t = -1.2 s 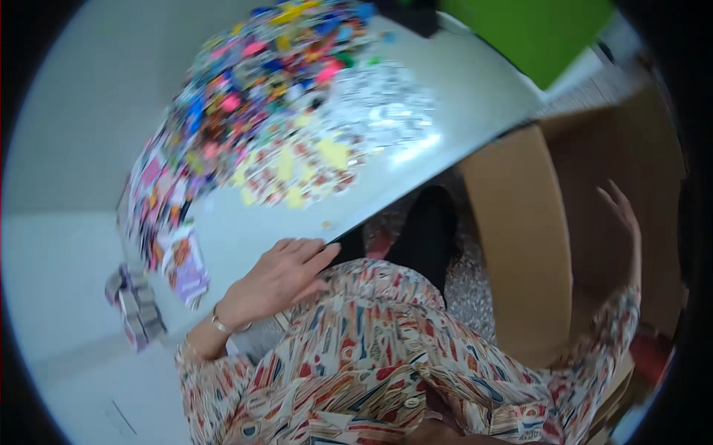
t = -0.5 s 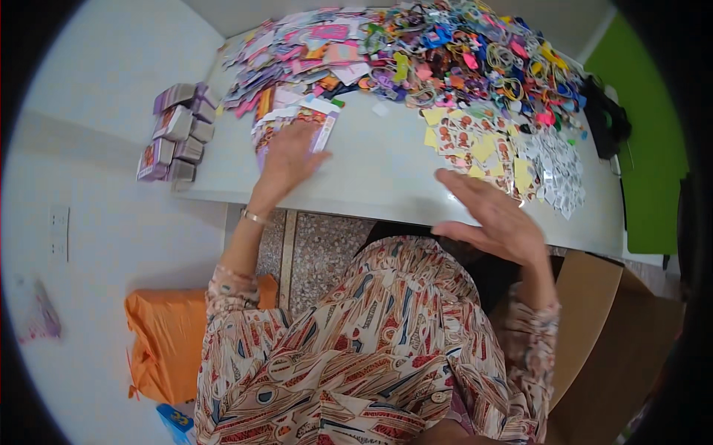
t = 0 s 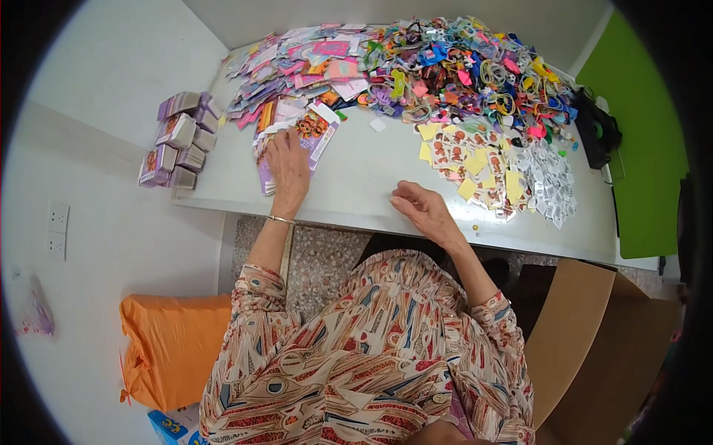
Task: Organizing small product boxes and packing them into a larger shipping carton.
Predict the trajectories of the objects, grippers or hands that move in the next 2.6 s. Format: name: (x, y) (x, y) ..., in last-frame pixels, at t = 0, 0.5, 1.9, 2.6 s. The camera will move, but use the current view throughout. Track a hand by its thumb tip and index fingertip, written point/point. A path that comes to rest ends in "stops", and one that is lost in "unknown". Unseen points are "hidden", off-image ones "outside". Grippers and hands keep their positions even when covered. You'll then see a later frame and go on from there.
purple printed product box: (313, 133) (330, 141) (425, 181) (435, 201)
left hand: (306, 151)/(294, 130) (324, 156)/(308, 141) (411, 170)/(401, 141) (418, 205)/(436, 166)
right hand: (394, 202)/(395, 191) (375, 179)/(380, 175) (406, 194)/(427, 176) (417, 221)/(436, 196)

